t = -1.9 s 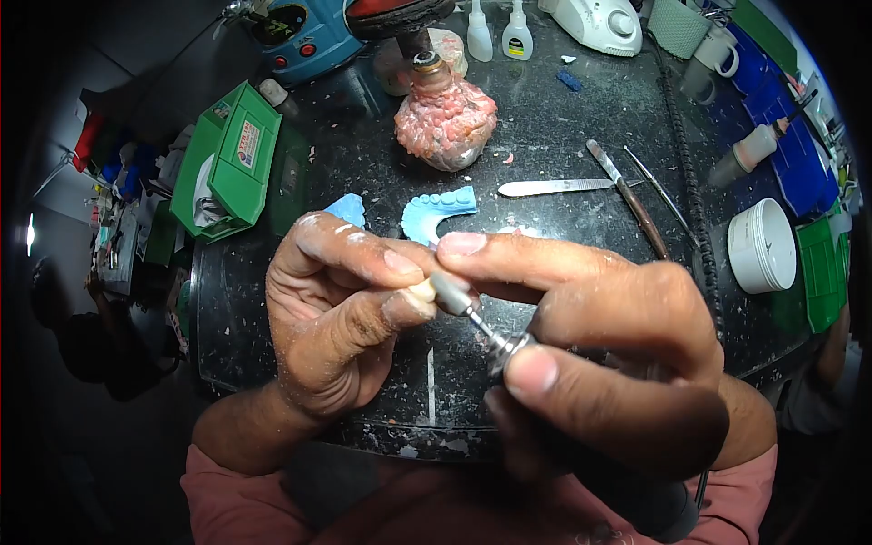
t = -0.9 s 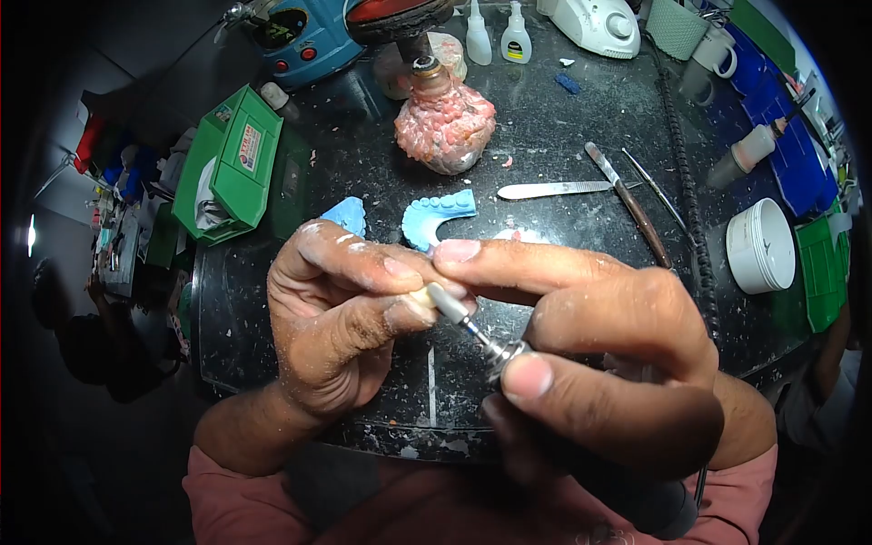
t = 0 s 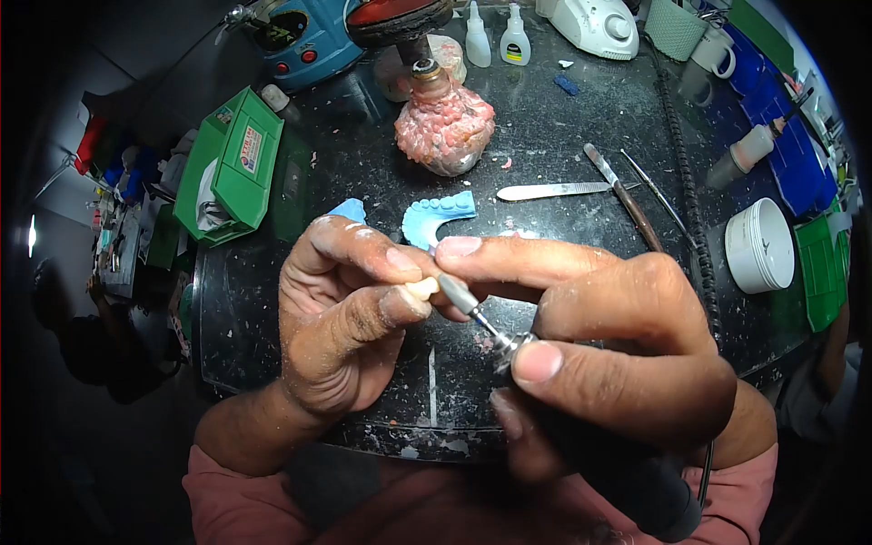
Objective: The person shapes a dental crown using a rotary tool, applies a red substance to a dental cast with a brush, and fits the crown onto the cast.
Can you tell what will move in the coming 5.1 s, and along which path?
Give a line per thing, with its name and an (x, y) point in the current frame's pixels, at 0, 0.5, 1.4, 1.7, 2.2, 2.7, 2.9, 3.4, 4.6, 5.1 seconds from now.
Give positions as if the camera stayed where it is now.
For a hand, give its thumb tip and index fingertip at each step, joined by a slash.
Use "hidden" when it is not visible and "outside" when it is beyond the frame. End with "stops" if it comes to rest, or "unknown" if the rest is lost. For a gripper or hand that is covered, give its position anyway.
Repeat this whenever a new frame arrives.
small ivory dental crown: (422, 287) (424, 294) (428, 301) (427, 301) (433, 299) (435, 291) (432, 289) (433, 274) (466, 306) (462, 305)
gray rotary handpiece with grinding bur: (589, 443) (575, 463) (595, 437) (599, 441) (601, 428) (603, 421) (601, 421) (594, 427) (643, 356) (642, 364)
left hand: (398, 302)/(373, 261) (399, 312)/(373, 266) (400, 321)/(382, 277) (401, 318)/(382, 274) (410, 322)/(380, 275) (419, 317)/(380, 259) (421, 308)/(380, 252) (405, 295)/(390, 260) (446, 341)/(423, 284) (440, 331)/(424, 280)
right hand: (488, 400)/(514, 379) (486, 408)/(506, 387) (495, 413)/(525, 363) (496, 419)/(530, 367) (501, 377)/(515, 352) (494, 379)/(513, 368) (492, 382)/(511, 367) (494, 384)/(528, 335) (483, 327)/(538, 338) (477, 333)/(536, 325)

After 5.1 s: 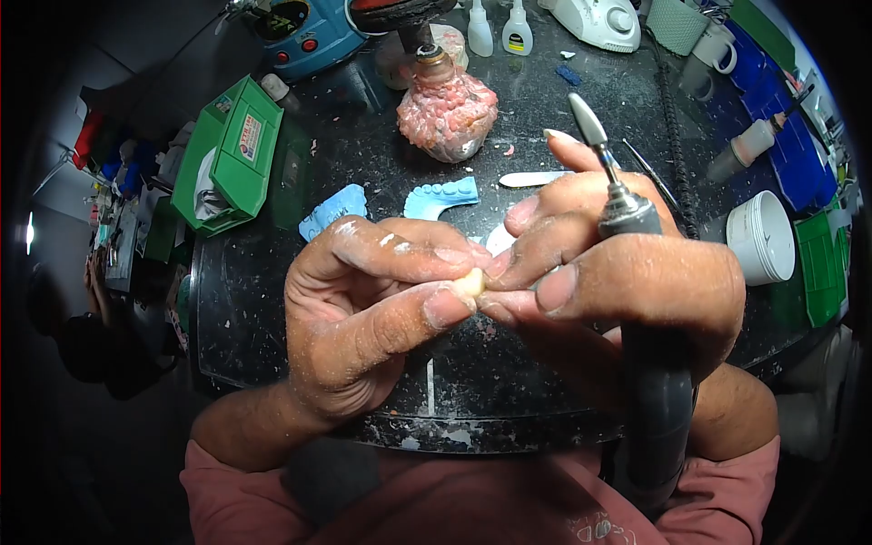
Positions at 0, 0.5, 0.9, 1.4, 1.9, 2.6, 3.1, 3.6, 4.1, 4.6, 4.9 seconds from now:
small ivory dental crown: (470, 283) (474, 285) (458, 276) (453, 293) (452, 284) (444, 300) (433, 291) (435, 291) (435, 296) stops
gray rotary handpiece with grinding bur: (655, 343) (656, 343) (610, 404) (619, 404) (618, 417) (611, 418) (608, 424) (610, 429) stops
left hand: (446, 311)/(430, 257) (438, 308)/(425, 268) (420, 305)/(406, 256) (427, 308)/(395, 265) (420, 317)/(395, 275) (417, 312)/(391, 270) (400, 301)/(383, 264) stops
right hand: (484, 315)/(549, 301) (505, 319)/(537, 295) (502, 392)/(552, 316) (502, 401)/(558, 313) (501, 395)/(500, 365) (500, 388)/(522, 362) (499, 412)/(557, 350) (506, 409)/(560, 358) (502, 403)/(548, 361) (507, 417)/(543, 371) (501, 396)/(538, 368)

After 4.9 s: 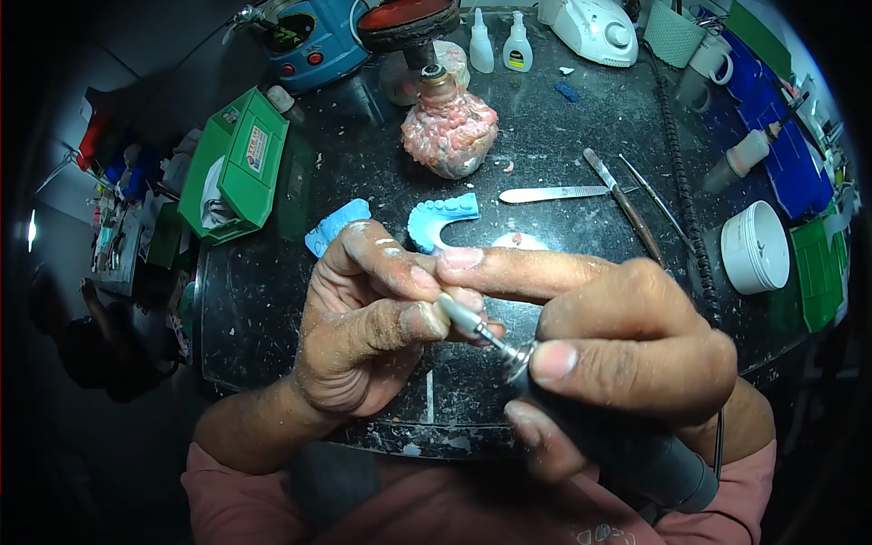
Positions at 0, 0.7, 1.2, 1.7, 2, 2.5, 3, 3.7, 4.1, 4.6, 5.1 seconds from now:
small ivory dental crown: (440, 311) (457, 301) (451, 311) (441, 303) (438, 299) (441, 298) (453, 293) (474, 282) (477, 284) (453, 259) (447, 266)
gray rotary handpiece with grinding bur: (597, 431) (610, 427) (607, 411) (603, 420) (601, 430) (602, 424) (605, 417) (633, 338) (630, 344) (638, 365) (610, 369)
left hand: (409, 320)/(391, 280) (428, 323)/(402, 282) (413, 324)/(400, 287) (405, 311)/(394, 274) (404, 312)/(389, 276) (409, 309)/(397, 272) (423, 318)/(406, 277) (447, 335)/(423, 199) (444, 315)/(441, 245) (427, 280)/(430, 234) (431, 293)/(405, 249)
right hand: (499, 399)/(532, 372) (509, 411)/(536, 360) (508, 403)/(519, 371) (505, 385)/(540, 366) (504, 421)/(537, 361) (506, 415)/(529, 351) (513, 385)/(555, 305) (503, 303)/(515, 280) (498, 317)/(513, 302) (536, 351)/(518, 265) (510, 338)/(554, 301)

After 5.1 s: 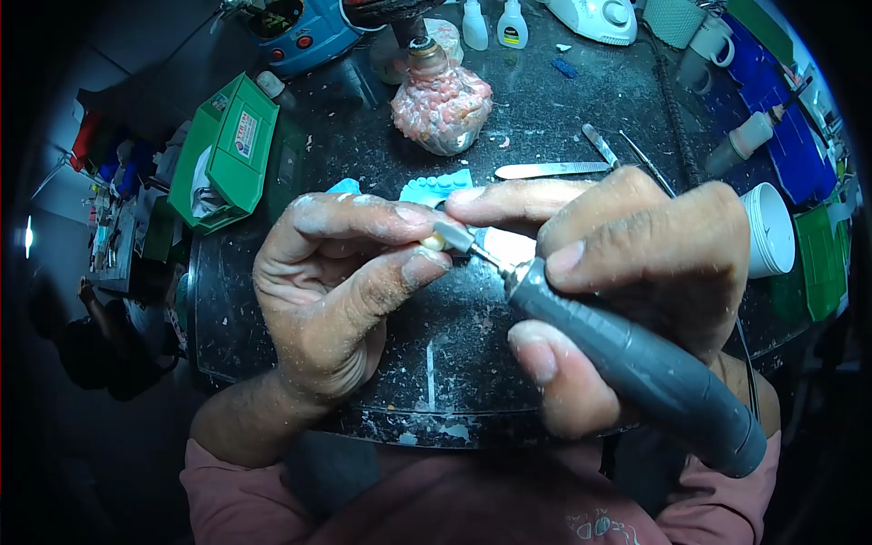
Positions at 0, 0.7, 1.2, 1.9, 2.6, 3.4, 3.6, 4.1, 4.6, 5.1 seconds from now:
small ivory dental crown: (435, 241) (439, 246) (427, 189) (421, 178) (463, 206) (461, 209) (461, 208) (462, 206) (448, 193) (443, 207)
gray rotary handpiece with grinding bur: (620, 354) (618, 354) (644, 98) (644, 78) stops
left hand: (419, 271)/(389, 223) (427, 266)/(390, 226) (399, 211)/(414, 169) (399, 207)/(409, 156) (420, 218)/(440, 185) (413, 212)/(444, 188) (412, 209)/(443, 185) (411, 210)/(441, 183) (402, 212)/(435, 167) (411, 228)/(437, 183)
right hand: (505, 320)/(554, 275) (513, 320)/(557, 248) (631, 128)/(656, 142) (629, 87)/(655, 82) (493, 233)/(480, 191) (492, 236)/(477, 193) (492, 237)/(477, 192) (494, 234)/(475, 187) (517, 207)/(504, 163) (517, 241)/(484, 212)

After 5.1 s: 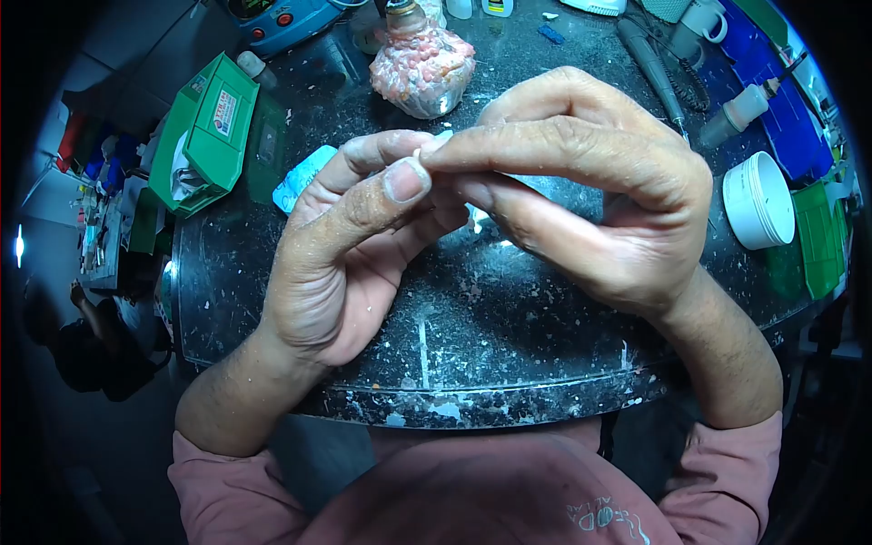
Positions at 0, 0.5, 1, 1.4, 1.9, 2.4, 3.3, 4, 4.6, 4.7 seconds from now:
small ivory dental crown: (420, 157) (401, 196) (410, 186) (411, 193) (407, 216) (413, 201) (411, 155) (398, 152) (385, 170) (388, 174)
gray rotary handpiece with grinding bur: (650, 65) (645, 54) (692, 4) (626, 276) (635, 291) (622, 302) (664, 213) (626, 275) (619, 305) (624, 298)
left hand: (385, 178)/(415, 133) (340, 220)/(379, 146) (363, 197)/(382, 144) (371, 192)/(395, 92) (385, 241)/(383, 62) (385, 211)/(378, 57) (370, 175)/(382, 117) (355, 176)/(370, 124) (339, 191)/(357, 142) (343, 193)/(361, 134)
right hand: (503, 190)/(463, 152) (654, 82)/(687, 99) (727, 24)/outside (522, 294)/(594, 144) (504, 291)/(571, 164) (480, 293)/(505, 212) (528, 224)/(577, 106) (503, 306)/(574, 158) (496, 310)/(576, 171) (499, 317)/(574, 178)

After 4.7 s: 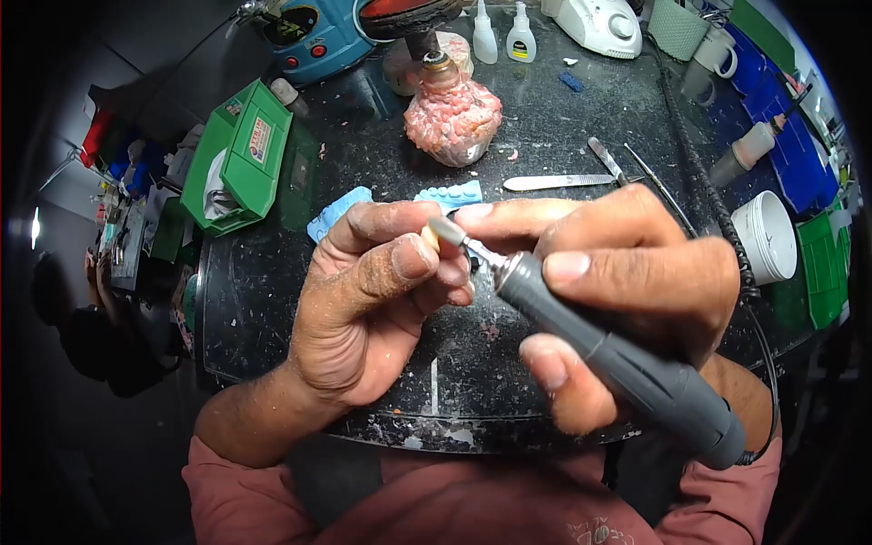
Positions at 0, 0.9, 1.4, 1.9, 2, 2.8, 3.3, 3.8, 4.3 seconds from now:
small ivory dental crown: (432, 237) (432, 245) (448, 246) (476, 251) (479, 251) (481, 238) (478, 244) (476, 251) (467, 236)
gray rotary handpiece with grinding bur: (610, 352) (626, 365) (654, 285) (639, 286) (639, 288) (640, 267) (585, 331) (632, 270) (639, 261)
left hand: (393, 250)/(410, 200) (423, 291)/(424, 216) (422, 292)/(414, 213) (456, 283)/(432, 192) (456, 285)/(440, 206) (439, 252)/(456, 199) (428, 248)/(464, 227) (425, 255)/(460, 219) (413, 245)/(451, 213)
right hand: (518, 359)/(580, 266) (542, 393)/(600, 275) (555, 316)/(603, 170) (503, 266)/(545, 180) (505, 263)/(548, 183) (519, 258)/(534, 167) (499, 274)/(489, 262) (501, 276)/(538, 154) (538, 244)/(537, 134)

